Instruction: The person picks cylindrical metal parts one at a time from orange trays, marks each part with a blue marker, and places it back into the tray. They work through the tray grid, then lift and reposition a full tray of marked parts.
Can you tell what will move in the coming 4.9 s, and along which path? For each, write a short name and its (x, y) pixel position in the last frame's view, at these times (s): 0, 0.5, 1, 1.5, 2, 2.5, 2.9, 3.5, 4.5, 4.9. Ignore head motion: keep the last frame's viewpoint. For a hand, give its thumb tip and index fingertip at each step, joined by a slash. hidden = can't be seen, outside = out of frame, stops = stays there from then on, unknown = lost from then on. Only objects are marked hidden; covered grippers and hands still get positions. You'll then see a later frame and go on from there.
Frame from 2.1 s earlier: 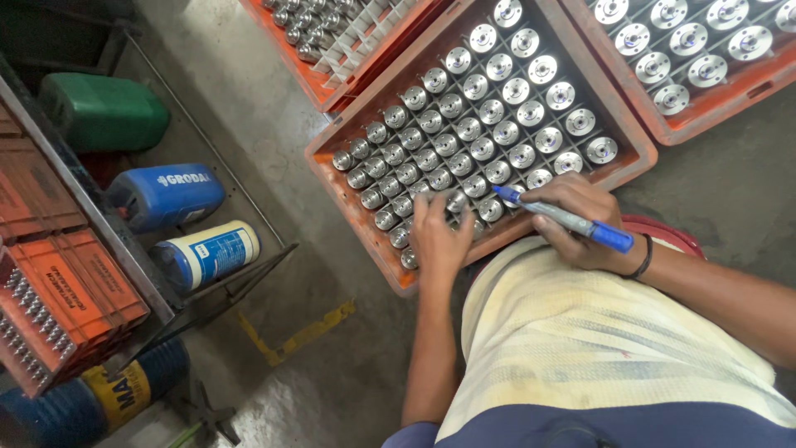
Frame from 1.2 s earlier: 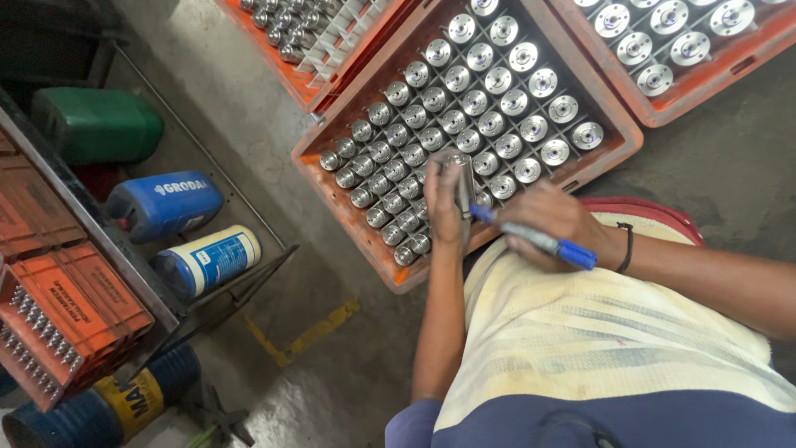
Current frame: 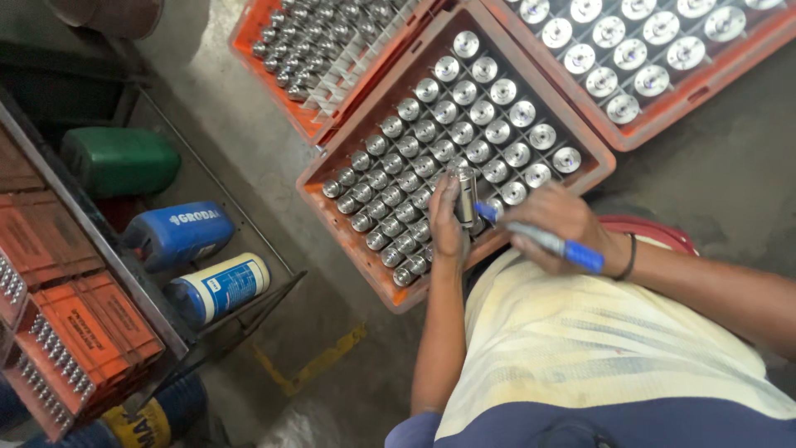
blue marker: (541, 238) (547, 245) (589, 218) (564, 222) (565, 246) (591, 221) (567, 244) (571, 257) (547, 260) (554, 255)
cylindrical metal part: (495, 172) (495, 172) (504, 182) (526, 168) (542, 171) hidden hidden hidden hidden hidden
cylindrical metal part: hidden hidden hidden hidden hidden (514, 202) (491, 187) (500, 198) (519, 189) (519, 189)
left hand: (451, 182)/(458, 166) (465, 186)/(472, 178) (514, 177)/(484, 174) (476, 157)/(501, 149) (484, 168)/(492, 159) (525, 210)/(494, 206) (472, 170)/(501, 164) (491, 179)/(506, 181) (458, 180)/(490, 177) (473, 189)/(479, 178)
right hand: (517, 237)/(508, 224) (522, 243)/(517, 230) (561, 213)/(557, 195) (538, 220)/(534, 202) (541, 245)/(533, 227) (563, 214)/(559, 197) (542, 240)/(538, 224) (546, 255)/(539, 238) (523, 255)/(518, 242) (528, 252)/(523, 237)

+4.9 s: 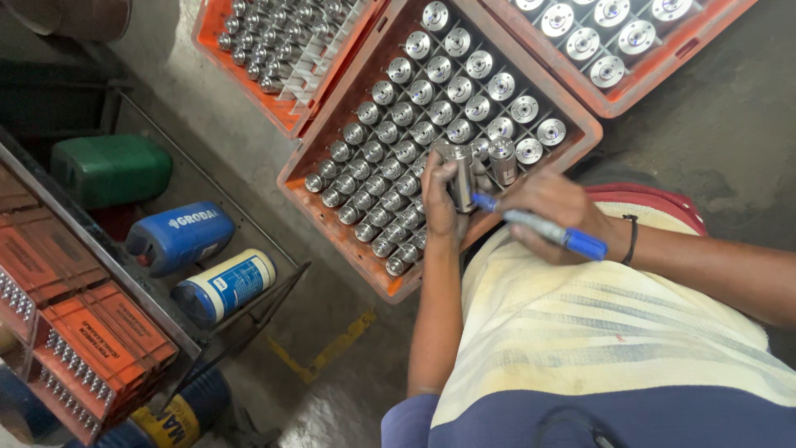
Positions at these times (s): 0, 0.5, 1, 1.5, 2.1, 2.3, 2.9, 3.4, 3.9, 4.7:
blue marker: (540, 227) (555, 207) (520, 236) (524, 225) (530, 211) (526, 214) (503, 244) (510, 222) (498, 242) (489, 246)
cylindrical metal part: (461, 178) (480, 190) (480, 190) (480, 190) hidden hidden hidden hidden hidden hidden
cylindrical metal part: hidden hidden hidden hidden hidden (417, 224) (426, 204) (435, 208) stops
cylindrical metal part: hidden hidden hidden hidden hidden hidden hidden (407, 247) (399, 232) (409, 223)
left hand: (453, 162)/(460, 149) (471, 217)/(439, 216) (412, 175)/(445, 164) (428, 178)/(438, 162) (457, 223)/(428, 220) (426, 226)/(415, 203) (418, 182)/(414, 169) (396, 219)/(404, 209) (373, 249)/(390, 213) (407, 209)/(409, 199)
right hand: (512, 226)/(505, 211) (526, 205)/(521, 189) (497, 238)/(488, 225) (497, 230)/(489, 211) (506, 213)/(496, 196) (496, 222)/(487, 206) (482, 247)/(469, 235) (486, 223)/(473, 207) (475, 249)/(460, 232) (469, 253)/(452, 240)

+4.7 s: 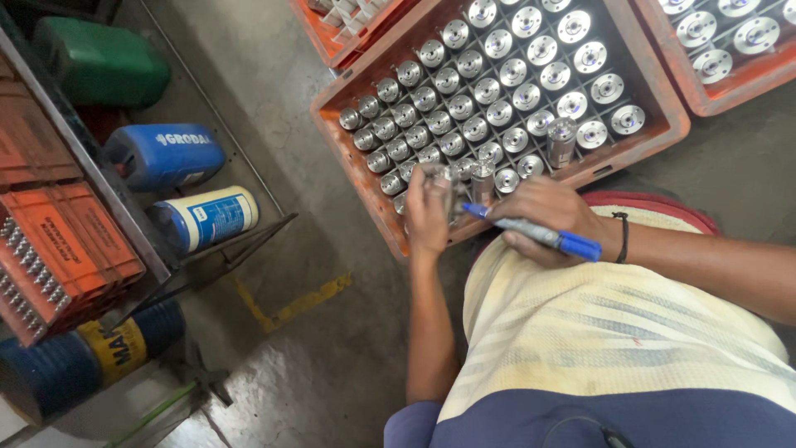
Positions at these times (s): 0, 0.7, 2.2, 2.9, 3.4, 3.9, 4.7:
blue marker: (532, 230) (544, 213) (514, 223) (495, 247) (495, 254) (515, 211) (592, 110)
cylindrical metal part: hidden hidden hidden (425, 201) (418, 218) (396, 235) hidden
left hand: (442, 178)/(445, 168) (408, 227)/(378, 210) (428, 228)/(408, 220) (401, 197)/(406, 179) (401, 204)/(407, 185) (411, 228)/(399, 213) (472, 191)/(441, 180)
right hand: (508, 233)/(496, 216) (515, 214)/(507, 196) (491, 227)/(479, 210) (475, 250)/(460, 233) (476, 258)/(461, 246) (491, 214)/(479, 195) (567, 115)/(565, 96)

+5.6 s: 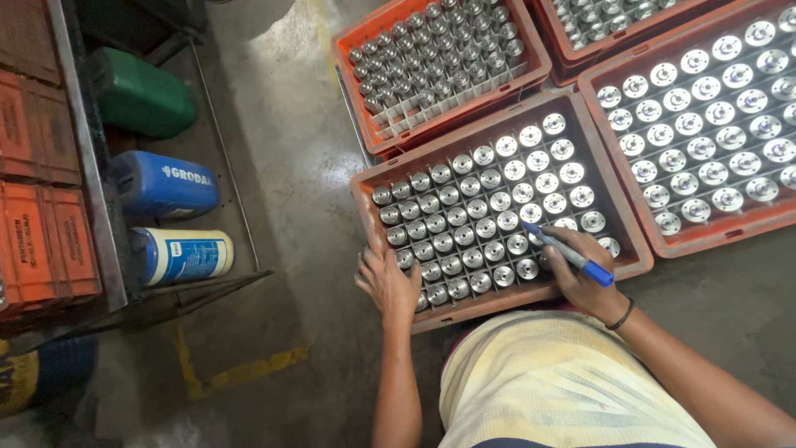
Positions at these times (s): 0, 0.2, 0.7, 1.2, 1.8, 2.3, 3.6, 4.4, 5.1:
blue marker: (568, 254) (568, 252) (567, 252) (569, 251) (547, 278) (520, 310) (516, 305) (507, 309) (520, 295)
cylindrical metal part: hidden hidden hidden (400, 258) (435, 271) (441, 275) hidden hidden hidden
cylindrical metal part: hidden hidden hidden hidden hidden hidden hidden (441, 269) (423, 256)
left hand: (417, 265)/(390, 250) (416, 264)/(390, 252) (417, 264)/(392, 249) (410, 264)/(388, 249) (420, 259)/(435, 245) (421, 266)/(432, 249) (432, 261)/(407, 248) (430, 249)/(441, 242) (448, 255)/(423, 240)
right hand: (549, 248)/(548, 230) (549, 246)/(547, 228) (548, 246)/(547, 228) (549, 246)/(548, 227) (524, 273)/(519, 257) (498, 309)/(490, 291) (495, 304)/(487, 286) (484, 309)/(480, 292) (499, 294)/(492, 276)

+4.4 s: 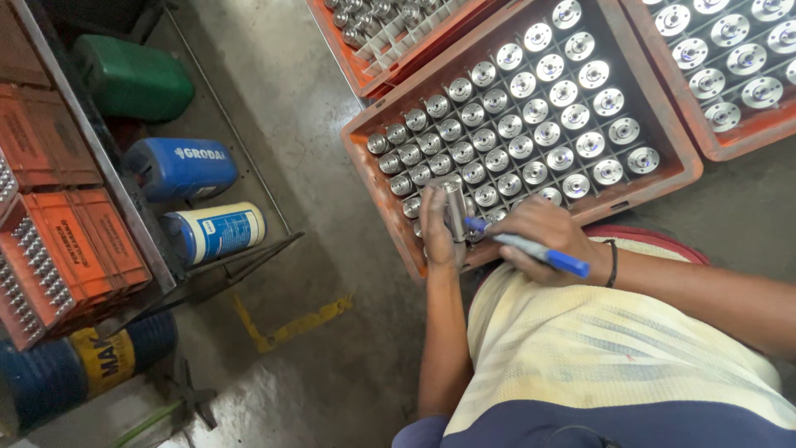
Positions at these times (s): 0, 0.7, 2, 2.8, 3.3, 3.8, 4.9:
blue marker: (527, 246) (541, 228) (557, 221) (544, 223) (544, 238) (584, 204) (565, 241)
cylindrical metal part: (454, 210) (435, 198) hidden hidden hidden hidden hidden
left hand: (439, 191)/(450, 182) (461, 193)/(432, 182) (452, 190)/(434, 179) (466, 162)/(469, 148) (467, 173)/(473, 158) (504, 170)/(475, 158) (486, 156)/(492, 151)
right hand: (503, 249)/(495, 232) (517, 230)/(507, 212) (534, 219)/(525, 204) (522, 218)/(516, 203) (521, 239)/(514, 221) (559, 202)/(556, 185) (539, 238)/(535, 220)

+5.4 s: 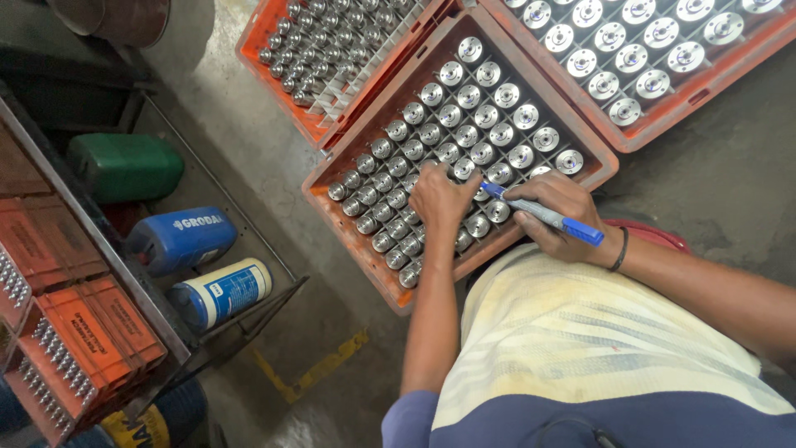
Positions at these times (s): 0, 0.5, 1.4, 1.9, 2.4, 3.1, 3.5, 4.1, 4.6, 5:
blue marker: (542, 214) (528, 218) (564, 198) (555, 216) (540, 216) (572, 164) (579, 138) (543, 161) (546, 169) (555, 155)
cylindrical metal part: hidden hidden hidden (453, 163) (469, 183) (466, 160) hidden hidden hidden hidden
cylindrical metal part: hidden hidden hidden hidden hidden hidden hidden (463, 148) (466, 158) (448, 144)
left hand: (477, 176)/(448, 170) (439, 167)/(466, 161) (474, 170)/(454, 157) (442, 159)/(444, 141) (458, 162)/(462, 153) (487, 146)/(468, 136) (492, 125)/(467, 121) (437, 135)/(446, 119) (453, 140)/(456, 127) (468, 137)/(445, 125)
right hand: (518, 213)/(513, 196) (504, 222)/(498, 206) (541, 194)/(536, 179) (528, 211)/(525, 196) (516, 219)/(512, 204) (548, 166)/(541, 150) (548, 143)/(540, 131) (520, 175)/(508, 161) (524, 177)/(512, 159) (528, 159)/(518, 141)

